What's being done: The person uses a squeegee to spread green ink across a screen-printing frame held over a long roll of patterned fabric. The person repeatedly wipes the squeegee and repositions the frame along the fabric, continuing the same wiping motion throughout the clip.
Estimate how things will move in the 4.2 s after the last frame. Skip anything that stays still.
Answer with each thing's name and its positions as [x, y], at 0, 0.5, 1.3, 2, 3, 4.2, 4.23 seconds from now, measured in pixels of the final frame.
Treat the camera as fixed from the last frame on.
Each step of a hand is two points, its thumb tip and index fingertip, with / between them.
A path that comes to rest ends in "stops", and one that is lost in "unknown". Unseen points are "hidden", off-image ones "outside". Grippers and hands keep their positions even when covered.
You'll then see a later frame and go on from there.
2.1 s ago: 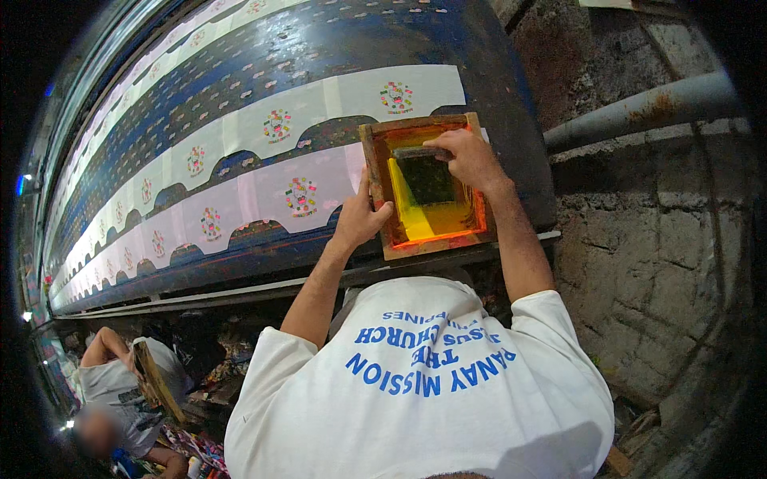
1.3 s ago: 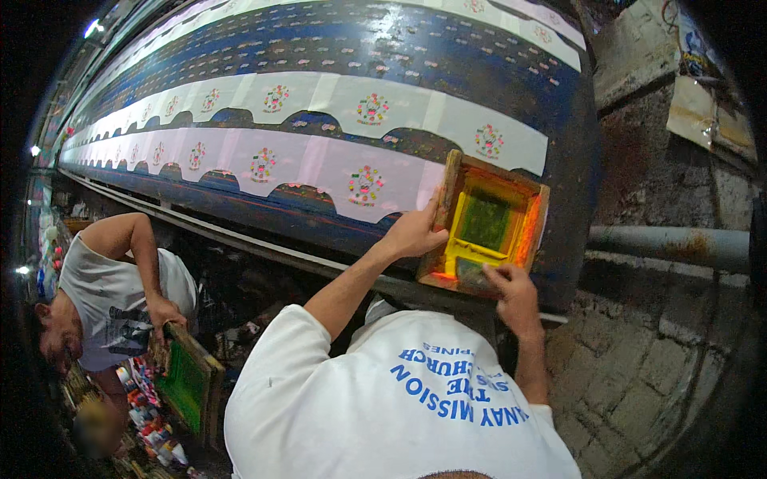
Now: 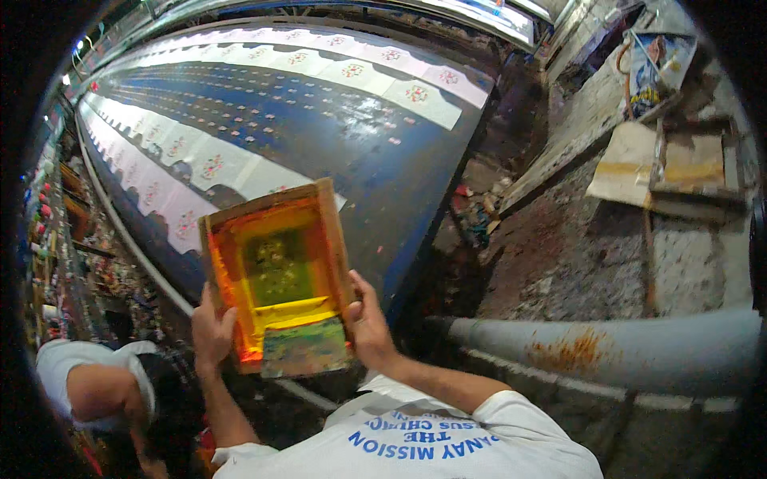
wooden screen-printing frame: [277, 275] [314, 195] [485, 135] [542, 103] [471, 28] [422, 37] [420, 37]
ink-stained squeegee: [304, 347] [337, 258] [487, 176] [549, 131] [497, 41] [426, 34] [425, 35]
left hand: [231, 308]/[215, 279] [267, 231]/[255, 202] [446, 133]/[437, 105] [517, 96]/[506, 72] [471, 35]/[449, 32] [446, 59]/[439, 63] [444, 58]/[436, 62]
right hand: [354, 302]/[352, 271] [391, 203]/[379, 191] [535, 171]/[523, 167] [584, 134]/[569, 134] [499, 23]/[486, 28] [405, 4]/[393, 23] [401, 4]/[389, 23]

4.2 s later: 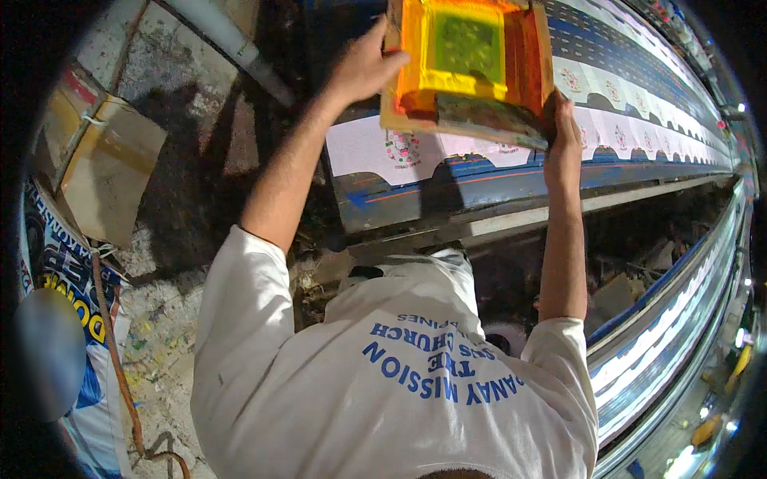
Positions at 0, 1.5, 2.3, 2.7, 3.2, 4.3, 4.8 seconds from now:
wooden screen-printing frame: [467, 60] [400, 156] [404, 157] [409, 157] [403, 153] [401, 154] [427, 143]
ink-stained squeegee: [489, 120] [416, 200] [395, 132] [406, 151] [406, 187] [403, 193] [435, 181]
left hand: [404, 60]/[390, 16] [358, 180]/[342, 152] [369, 180]/[350, 162] [376, 183]/[355, 178] [346, 168]/[334, 169] [357, 175]/[334, 160] [380, 175]/[354, 140]
right hand: [570, 104]/[540, 90] [437, 217]/[422, 191] [417, 137]/[405, 125] [424, 156]/[415, 146] [419, 197]/[411, 179] [411, 209]/[407, 185] [448, 200]/[441, 178]

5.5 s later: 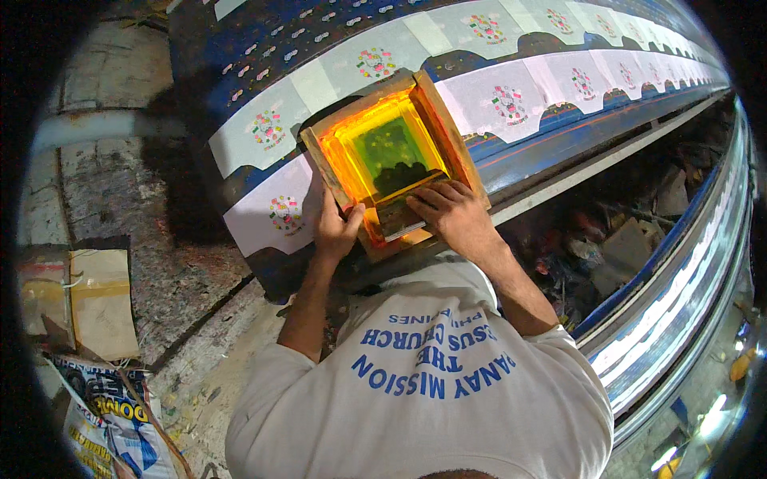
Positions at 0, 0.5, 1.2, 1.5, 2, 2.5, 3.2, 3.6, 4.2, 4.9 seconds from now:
wooden screen-printing frame: [394, 163] [395, 164] [392, 166] [392, 168] [390, 166] [394, 165] [400, 166] [397, 162] [405, 153] [505, 117]
ink-stained squeegee: [410, 208] [402, 187] [387, 192] [407, 204] [373, 122] [402, 203] [382, 122] [415, 201] [425, 200] [532, 151]
left hand: [361, 204]/[335, 173] [367, 203]/[338, 178] [349, 202]/[332, 179] [349, 203]/[335, 187] [352, 202]/[343, 189] [351, 204]/[335, 182] [363, 200]/[340, 177] [367, 188]/[342, 165] [366, 189]/[327, 158] [464, 147]/[432, 120]
right hand: [429, 218]/[414, 199] [431, 194]/[406, 175] [405, 187]/[388, 178] [427, 216]/[405, 199] [407, 123]/[386, 112] [427, 215]/[413, 196] [406, 130]/[395, 119] [440, 220]/[420, 190] [450, 216]/[432, 185] [546, 172]/[535, 149]

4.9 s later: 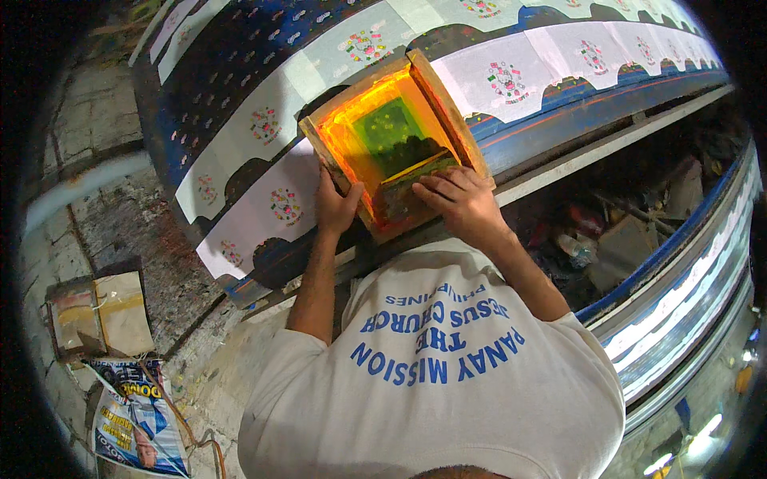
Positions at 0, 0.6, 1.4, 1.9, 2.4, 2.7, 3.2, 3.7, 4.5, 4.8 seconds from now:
wooden screen-printing frame: [397, 145] [393, 146] [402, 146] [396, 149] [401, 137] [476, 98] [500, 95] stops
ink-stained squeegee: [416, 187] [412, 189] [373, 106] [417, 186] [424, 188] [498, 144] [522, 139] [506, 101] [527, 135] [525, 136]
left hand: [360, 182]/[334, 156] [361, 183]/[336, 157] [374, 178]/[337, 147] [374, 174]/[334, 144] [375, 174]/[331, 146] [440, 135]/[398, 108] [463, 130]/[432, 104] [471, 127]/[428, 94] [473, 124]/[425, 90] [465, 124]/[422, 94]
right hand: [437, 206]/[417, 185] [436, 203]/[416, 181] [405, 105]/[386, 97] [448, 197]/[417, 174] [453, 193]/[430, 172] [520, 157]/[501, 135] [540, 149]/[523, 128] [532, 111]/[511, 90] [545, 148]/[529, 123] [544, 148]/[526, 123]

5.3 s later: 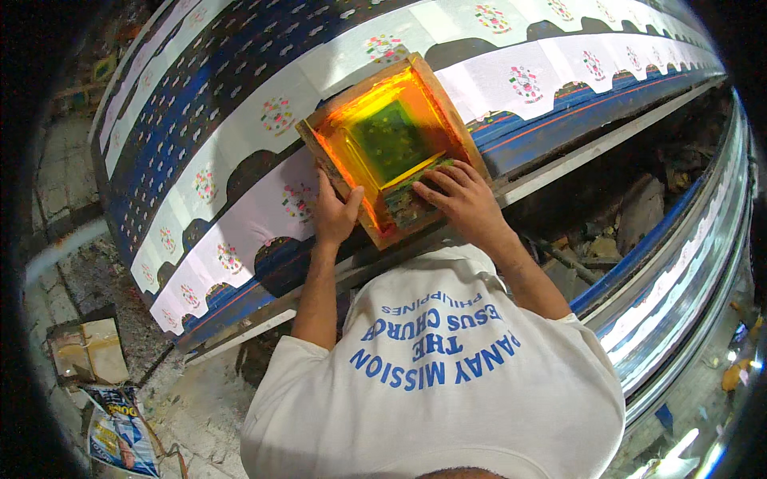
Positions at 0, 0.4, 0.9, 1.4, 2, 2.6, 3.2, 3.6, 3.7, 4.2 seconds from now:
wooden screen-printing frame: [392, 148] [414, 141] [415, 143] [417, 144] [421, 143] [476, 112] [516, 96] [510, 101] [508, 100] [518, 100]
ink-stained squeegee: [415, 198] [434, 189] [440, 196] [400, 119] [440, 177] [495, 151] [538, 129] [531, 115] [518, 93] [504, 75]
left hand: [357, 187]/[328, 159] [376, 178]/[344, 148] [378, 178]/[347, 150] [384, 175]/[343, 149] [387, 173]/[355, 150] [445, 142]/[402, 115] [485, 123]/[456, 96] [487, 124]/[457, 105] [486, 126]/[457, 111] [496, 120]/[467, 119]
right hand: [438, 206]/[414, 184] [455, 196]/[435, 175] [462, 201]/[438, 183] [435, 120]/[411, 105] [462, 184]/[440, 162] [521, 162]/[503, 137] [555, 142]/[540, 120] [547, 125]/[532, 106] [536, 104]/[520, 86] [525, 76]/[506, 66]

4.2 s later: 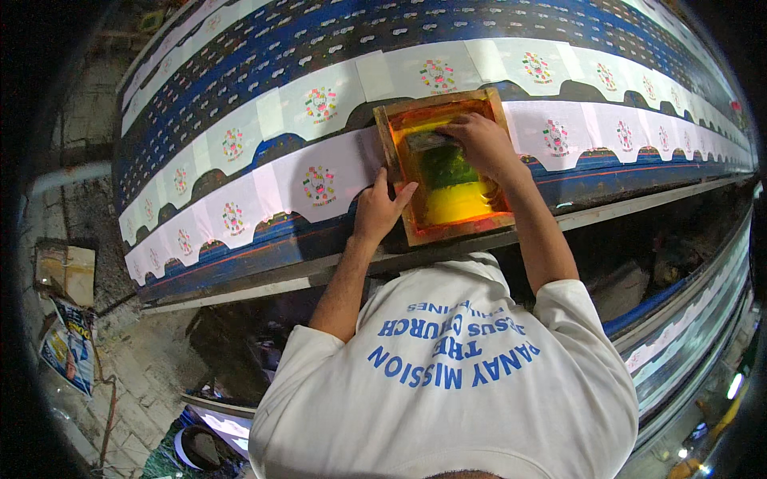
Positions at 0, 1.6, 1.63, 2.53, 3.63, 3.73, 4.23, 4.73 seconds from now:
wooden screen-printing frame: [447, 166] [465, 161] [475, 159] [545, 146] [547, 153] [545, 152] [550, 150] [612, 144]
ink-stained squeegee: [434, 139] [469, 205] [478, 203] [555, 184] [546, 133] [550, 152] [560, 185] [620, 175]
left hand: [412, 185]/[389, 177] [425, 186]/[409, 158] [433, 185]/[418, 156] [505, 167]/[491, 137] [522, 169]/[495, 140] [521, 168]/[489, 138] [518, 166]/[491, 130] [590, 157]/[570, 119]
right hand: [458, 143]/[440, 129] [494, 217]/[478, 191] [500, 216]/[486, 190] [568, 193]/[558, 174] [564, 132]/[550, 119] [569, 153]/[556, 139] [575, 197]/[565, 175] [629, 190]/[625, 167]

